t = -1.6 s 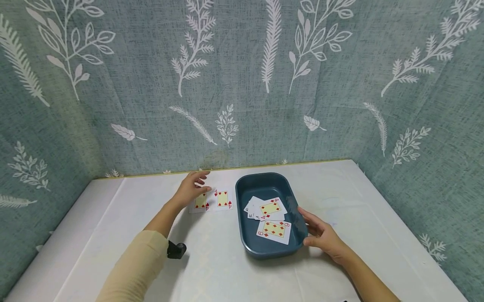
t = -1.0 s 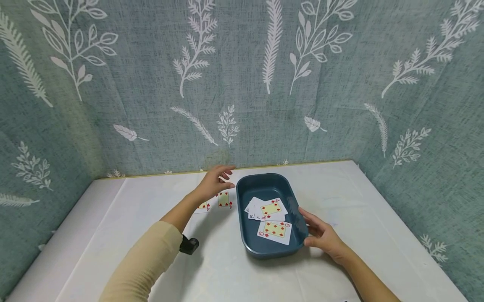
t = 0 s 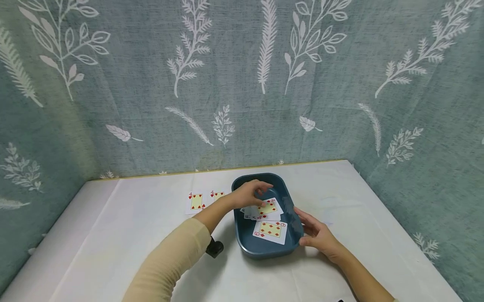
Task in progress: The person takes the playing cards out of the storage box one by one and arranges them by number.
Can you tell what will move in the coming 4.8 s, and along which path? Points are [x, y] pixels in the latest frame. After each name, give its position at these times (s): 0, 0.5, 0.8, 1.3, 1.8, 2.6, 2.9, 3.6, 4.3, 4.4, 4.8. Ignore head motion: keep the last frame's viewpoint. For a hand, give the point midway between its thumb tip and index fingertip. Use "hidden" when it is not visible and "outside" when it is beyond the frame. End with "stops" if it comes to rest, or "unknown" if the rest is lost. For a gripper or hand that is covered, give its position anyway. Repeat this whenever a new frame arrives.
four of diamonds playing card: [268, 208] [268, 208] [269, 209] [269, 213] [266, 209] [268, 199] [265, 194] [249, 187] [223, 184] [220, 184] [206, 186]
left hand: [263, 195] [263, 205] [264, 206] [260, 210] [261, 200] [261, 190] [257, 186] [241, 179] [214, 176] [211, 176] [198, 178]

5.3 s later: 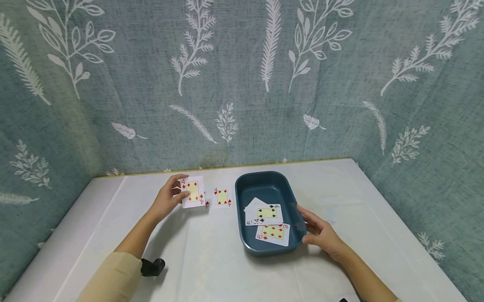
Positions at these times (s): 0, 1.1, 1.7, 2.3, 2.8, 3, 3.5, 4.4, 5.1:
four of diamonds playing card: [193, 191] [173, 199] [177, 200] stops
left hand: [184, 184] [165, 191] [170, 192] [168, 193] [167, 191] [170, 187] [183, 179] [232, 181] [266, 191]

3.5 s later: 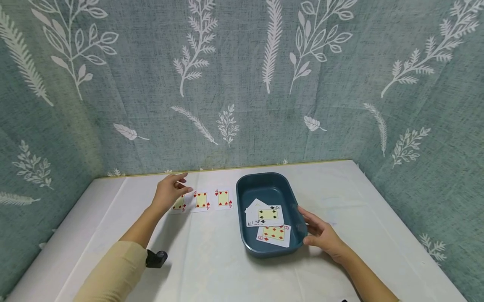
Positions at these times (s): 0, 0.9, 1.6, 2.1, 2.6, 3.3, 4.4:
four of spades playing card: [268, 214] [268, 214] [268, 214] [268, 214] [268, 214] [269, 208] [269, 198]
left hand: [185, 180] [233, 182] [267, 192] [267, 208] [264, 208] [262, 204] [262, 189]

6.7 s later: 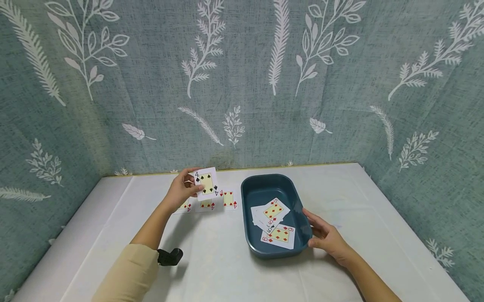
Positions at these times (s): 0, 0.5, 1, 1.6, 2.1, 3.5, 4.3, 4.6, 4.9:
four of spades playing card: [206, 183] [188, 187] [168, 188] [156, 195] [157, 200] [161, 202] stops
left hand: [198, 178] [177, 180] [159, 181] [147, 188] [149, 193] [151, 195] [151, 199] [155, 197] [162, 190]

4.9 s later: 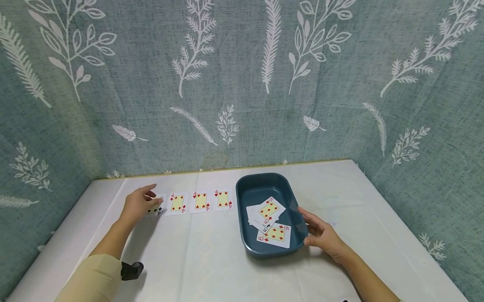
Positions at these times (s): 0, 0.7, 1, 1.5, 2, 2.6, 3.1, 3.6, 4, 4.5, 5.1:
five of diamonds playing card: [269, 210] [269, 210] [269, 210] [269, 210] [269, 210] [269, 210] [269, 210] [270, 210] [273, 212] [272, 210] [272, 198]
left hand: [155, 192] [178, 186] [190, 184] [211, 183] [234, 180] [257, 187] [264, 198] [264, 203] [263, 208] [262, 207] [265, 193]

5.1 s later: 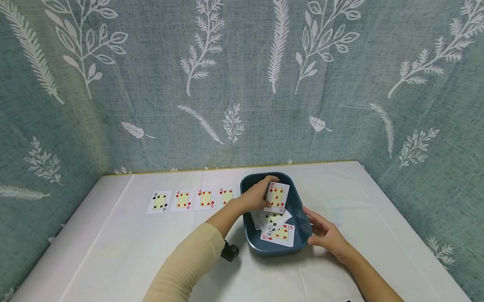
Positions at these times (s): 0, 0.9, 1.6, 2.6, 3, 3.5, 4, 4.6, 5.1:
five of diamonds playing card: [277, 197] [264, 189] [236, 197] [226, 222] [227, 224] stops
left hand: [269, 192] [254, 183] [225, 194] [218, 216] [219, 218] [220, 220] [219, 220] [218, 220] [214, 216]

